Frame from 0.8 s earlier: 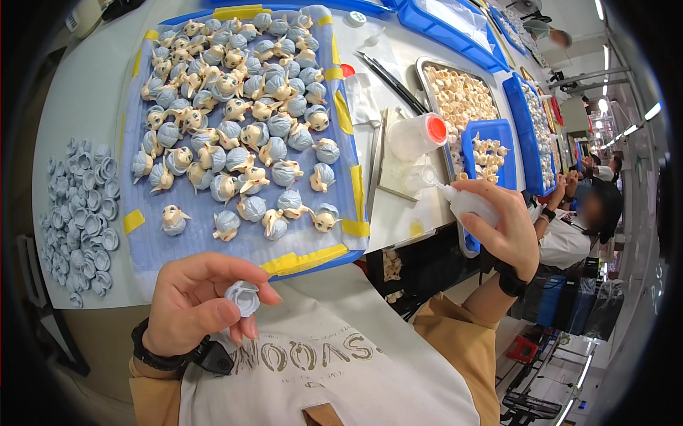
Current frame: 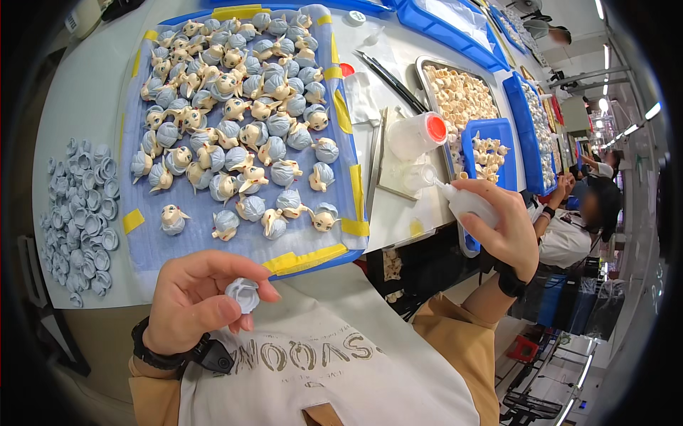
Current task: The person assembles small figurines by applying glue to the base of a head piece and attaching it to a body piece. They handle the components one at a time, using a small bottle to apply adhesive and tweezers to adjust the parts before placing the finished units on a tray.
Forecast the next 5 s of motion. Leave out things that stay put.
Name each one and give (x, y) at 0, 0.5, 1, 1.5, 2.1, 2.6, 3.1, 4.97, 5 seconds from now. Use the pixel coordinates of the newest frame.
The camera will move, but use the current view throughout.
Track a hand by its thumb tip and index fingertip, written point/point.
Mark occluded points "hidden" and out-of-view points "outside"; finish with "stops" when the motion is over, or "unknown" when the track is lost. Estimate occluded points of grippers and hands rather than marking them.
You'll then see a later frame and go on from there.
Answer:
light blue figurine hair shell: (242, 295) (236, 281) (239, 276) (244, 278) (218, 292) (209, 290) (264, 300) (291, 316) (290, 314)
small translucent glue bottle: (472, 207) (470, 206) (468, 209) (465, 212) (396, 164) (375, 153) stops
left hand: (236, 306)/(256, 269) (228, 297)/(246, 254) (221, 289)/(238, 245) (222, 291)/(241, 243) (198, 308)/(217, 256) (189, 305)/(202, 255) (258, 318)/(268, 272) (279, 335)/(298, 295) (279, 334)/(298, 295)
right hand: (471, 218)/(461, 186) (470, 218)/(461, 186) (468, 218)/(462, 189) (464, 222)/(461, 191) (389, 174)/(420, 152) (372, 200)/(401, 168) (501, 151)/(501, 146) (441, 184)/(445, 166) (440, 184)/(444, 165)

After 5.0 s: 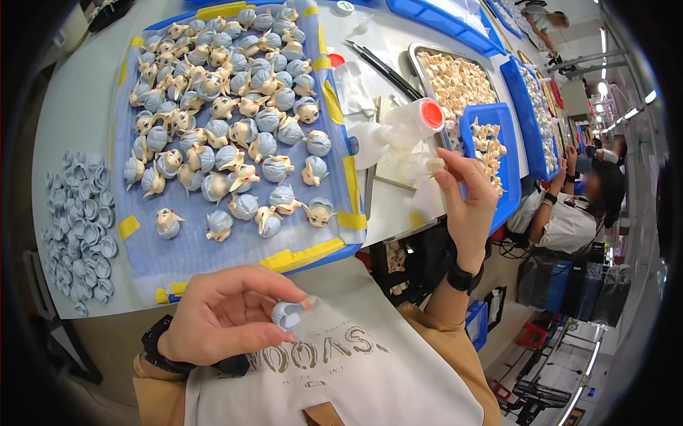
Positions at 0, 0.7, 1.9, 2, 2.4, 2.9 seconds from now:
light blue figurine hair shell: (287, 314) (282, 305) (285, 305) (284, 309) (280, 298) (172, 234)
cream figurine face piece: (435, 165) (440, 165) (295, 303) (290, 292) (295, 292) (177, 244)
left hand: (277, 335)/(294, 294) (270, 325)/(289, 276) (269, 296)/(290, 290) (266, 292)/(285, 295) (299, 334)/(302, 288) (183, 258)/(172, 217)
right hand: (440, 173)/(443, 153) (445, 173)/(451, 157) (308, 312)/(295, 295) (306, 310)/(294, 296) (287, 317)/(280, 294) (312, 330)/(302, 276)

